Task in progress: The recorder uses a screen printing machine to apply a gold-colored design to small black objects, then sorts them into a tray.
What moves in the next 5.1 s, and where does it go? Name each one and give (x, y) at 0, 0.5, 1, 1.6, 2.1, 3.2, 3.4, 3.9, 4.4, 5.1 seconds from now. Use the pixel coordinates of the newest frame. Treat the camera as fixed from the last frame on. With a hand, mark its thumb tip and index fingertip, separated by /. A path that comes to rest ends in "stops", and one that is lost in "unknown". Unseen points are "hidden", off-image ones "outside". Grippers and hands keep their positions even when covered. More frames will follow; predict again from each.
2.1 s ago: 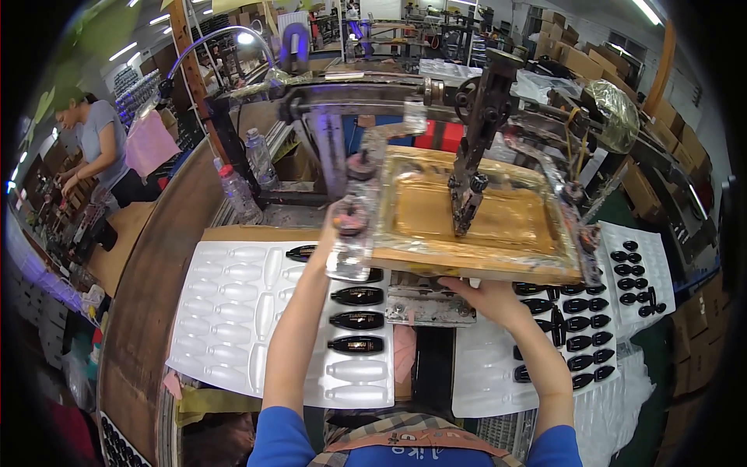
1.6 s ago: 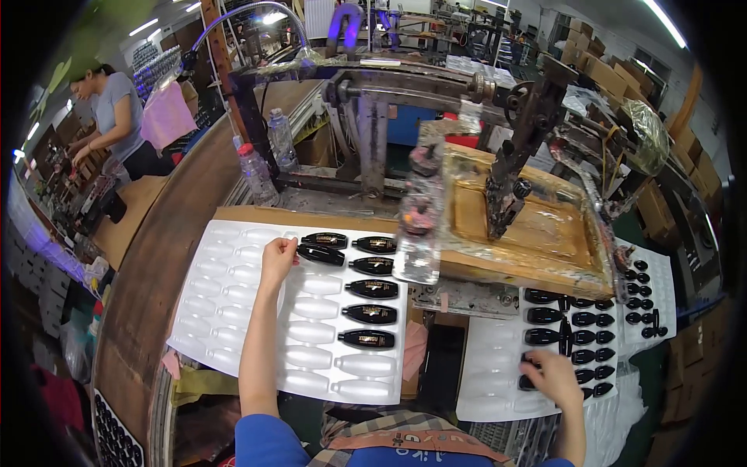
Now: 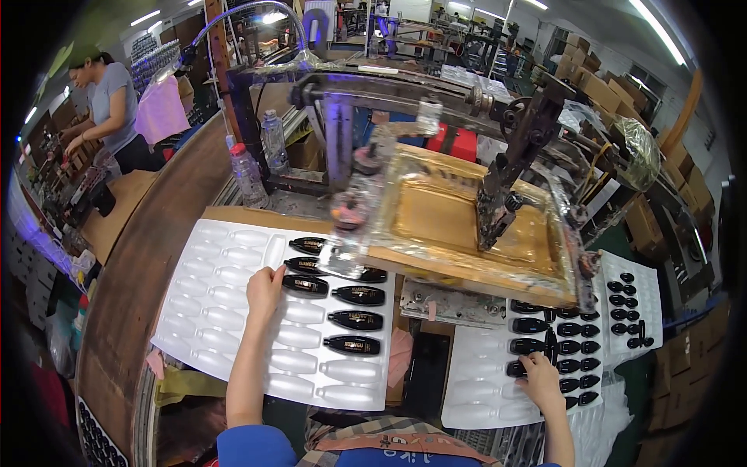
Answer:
black oval plastic shell: hidden hidden (308, 283) (302, 313) stops
black oval plastic shell: (519, 368) hidden hidden hidden hidden (295, 337) stops
black oval plastic shell: (526, 346) (526, 346) (532, 343) (538, 340) hidden hidden hidden hidden (342, 362) (352, 370)
black oval plastic shell: (529, 326) (529, 326) (529, 326) (529, 326) hidden (529, 327) (532, 328) (523, 300) hidden hidden
left hand: (283, 271)/(276, 280) (384, 236)/(380, 225) (279, 262)/(280, 266) (284, 286)/(277, 288) (398, 228)/(395, 215) (273, 318)/(261, 331) (289, 291)/(279, 298) (412, 218)/(417, 211) (309, 352)/(310, 346) (315, 368)/(314, 361)
right hand: (522, 380)/(529, 361) (520, 306)/(530, 277) (491, 305)/(499, 283) (534, 352)/(544, 332) (488, 297)/(497, 269) (536, 340)/(540, 318) (533, 342)/(540, 320) (499, 303)/(510, 276) (472, 303)/(476, 287) (532, 316)/(538, 300)

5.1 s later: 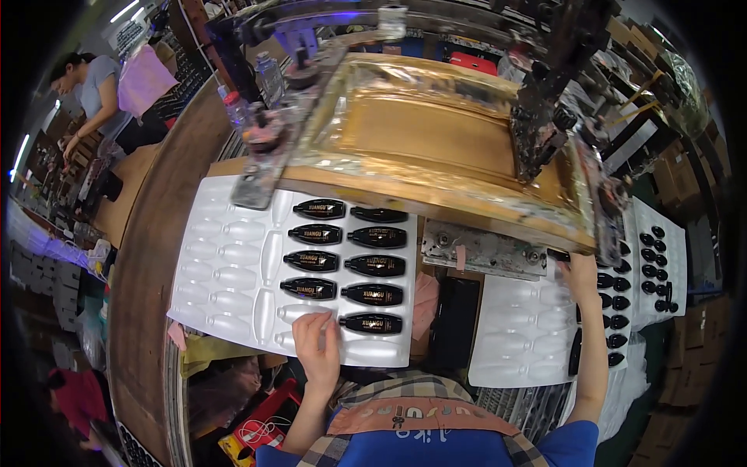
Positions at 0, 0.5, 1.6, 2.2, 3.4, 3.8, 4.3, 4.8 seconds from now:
black oval plastic shell: (559, 256) (573, 263) hidden hidden (306, 295) (302, 315) (310, 316) (310, 316)
left hand: (332, 323)/(330, 316) (431, 187)/(429, 171) (343, 352)/(334, 347) (322, 332)/(322, 321) (266, 284)/(258, 273) (271, 316)/(264, 309) (274, 312)/(270, 302) (439, 180)/(441, 163)
right hand: (564, 263)/(572, 245) (559, 279)/(577, 247) (556, 242)/(560, 227) (561, 236)/(566, 221) (502, 248)/(508, 229) (571, 236)/(577, 226) (586, 247)/(594, 235) (567, 264)/(579, 230)

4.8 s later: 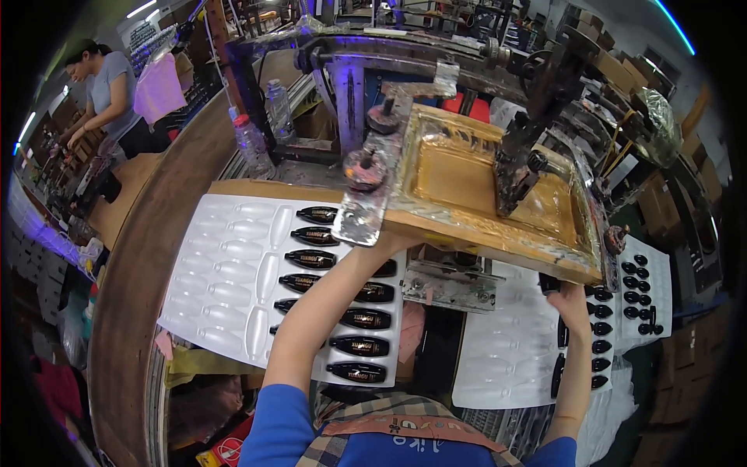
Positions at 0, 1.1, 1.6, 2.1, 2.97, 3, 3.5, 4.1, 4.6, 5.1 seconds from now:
black oval plastic shell: (550, 283) hidden hidden hidden (266, 215) (264, 215) (275, 220) (276, 224) stops
black oval plastic shell: (563, 332) hidden (565, 323) (563, 303) (462, 270) (463, 270) hidden hidden hidden (321, 215)
left hand: (425, 216)/(427, 201) (263, 355)/(261, 346) (264, 359)/(263, 352) (403, 240)/(404, 224) (243, 210)/(245, 216) (240, 213)/(242, 220) (255, 226)/(256, 228) (293, 225)/(290, 220) (412, 204)/(420, 193) (292, 196)/(297, 190)
right hand: (545, 293)/(556, 261) (541, 295)/(555, 275) (562, 329)/(574, 312) (569, 304)/(576, 291) (477, 280)/(484, 258) (485, 279)/(492, 261) (564, 339)/(578, 317) (565, 371)/(579, 352) (558, 383)/(579, 359) (497, 279)/(509, 249)

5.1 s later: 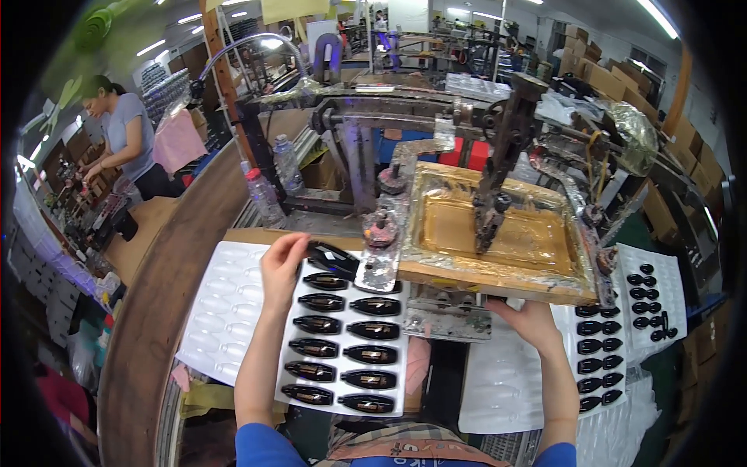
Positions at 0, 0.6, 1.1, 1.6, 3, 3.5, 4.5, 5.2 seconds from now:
black oval plastic shell: (333, 259) (279, 308) (282, 317) stops
black oval plastic shell: hidden hidden (587, 402) (594, 397) hidden hidden (332, 238) (268, 257)
black oval plastic shell: hidden hidden hidden hidden hidden (590, 366) (590, 366) (589, 348)
left hand: (305, 242)/(309, 238) (263, 324)/(259, 321) (279, 342)/(272, 338) (284, 325)/(276, 320) (260, 391)/(256, 388) (261, 385)/(255, 380) (308, 218)/(310, 207) (247, 251)/(247, 247)
right hand: (493, 307)/(504, 279) (535, 331)/(551, 300) (584, 402)/(603, 390) (601, 388)/(602, 386) (559, 337)/(573, 312) (587, 381)/(604, 373) (459, 305)/(470, 280) (583, 358)/(603, 348)

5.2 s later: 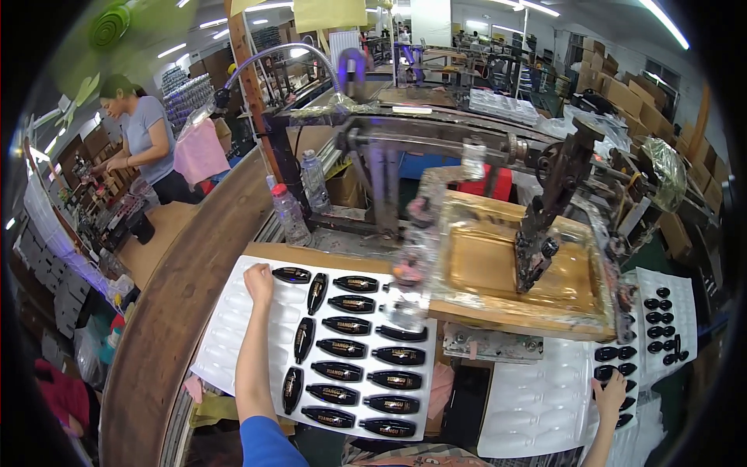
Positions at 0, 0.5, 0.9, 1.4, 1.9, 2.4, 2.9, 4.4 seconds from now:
black oval plastic shell: (605, 374) (608, 373) hidden hidden hidden hidden (296, 297) hidden
black oval plastic shell: (606, 354) (606, 354) (606, 354) (607, 366) (607, 372) hidden hidden (285, 310)
left hand: (268, 268)/(268, 264) (412, 271)/(412, 264) (455, 250)/(460, 244) (273, 259)/(275, 272) (272, 277)/(260, 283) (417, 275)/(415, 256) (275, 275)/(278, 276) (260, 288)/(264, 292)
right hand: (597, 384)/(618, 373) (605, 387)/(615, 377) (521, 335)/(531, 310) (561, 338)/(570, 320) (606, 369)/(615, 364) (545, 340)/(558, 309) (546, 338)/(551, 322) (567, 334)/(574, 317)

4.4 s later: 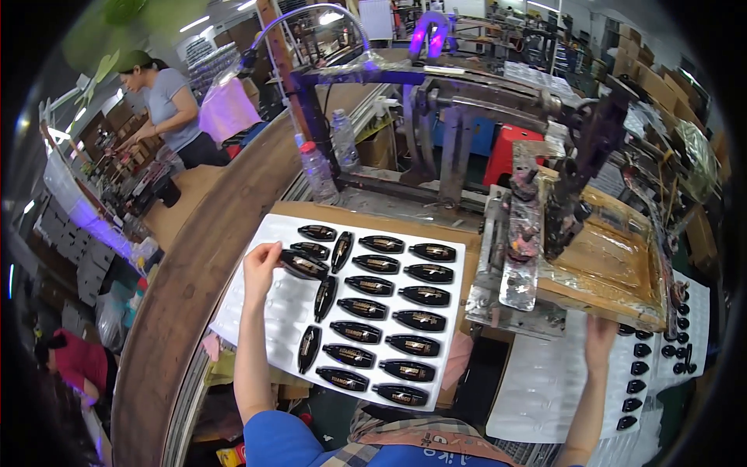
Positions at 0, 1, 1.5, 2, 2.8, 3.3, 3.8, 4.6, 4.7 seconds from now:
black oval plastic shell: (302, 265) (285, 292) stops
black oval plastic shell: hidden hidden (353, 273) (284, 310) stops
black oval plastic shell: hidden (592, 323) hidden hidden hidden (268, 318) (276, 334) stops
black oval plastic shell: hidden hidden hidden hidden hidden hidden hidden (408, 264) (352, 291)
black oval plastic shell: hidden (626, 423) (626, 423) (626, 423) (626, 423) (626, 423) (626, 421) (512, 297) (511, 298)
left hand: (280, 245)/(284, 250) (454, 248)/(460, 228) (325, 247)/(327, 236) (260, 299)/(262, 298) (450, 225)/(455, 215) (245, 307)/(242, 304) (277, 298)/(277, 293) (385, 227)/(390, 222) (323, 260)/(327, 258)
right hand: (587, 317)/(595, 299) (584, 327)/(595, 302) (521, 315)/(534, 284) (615, 306)/(622, 301) (538, 301)/(547, 276) (622, 354)/(644, 338) (631, 420)/(640, 413) (515, 304)/(525, 282) (525, 313)/(534, 293)

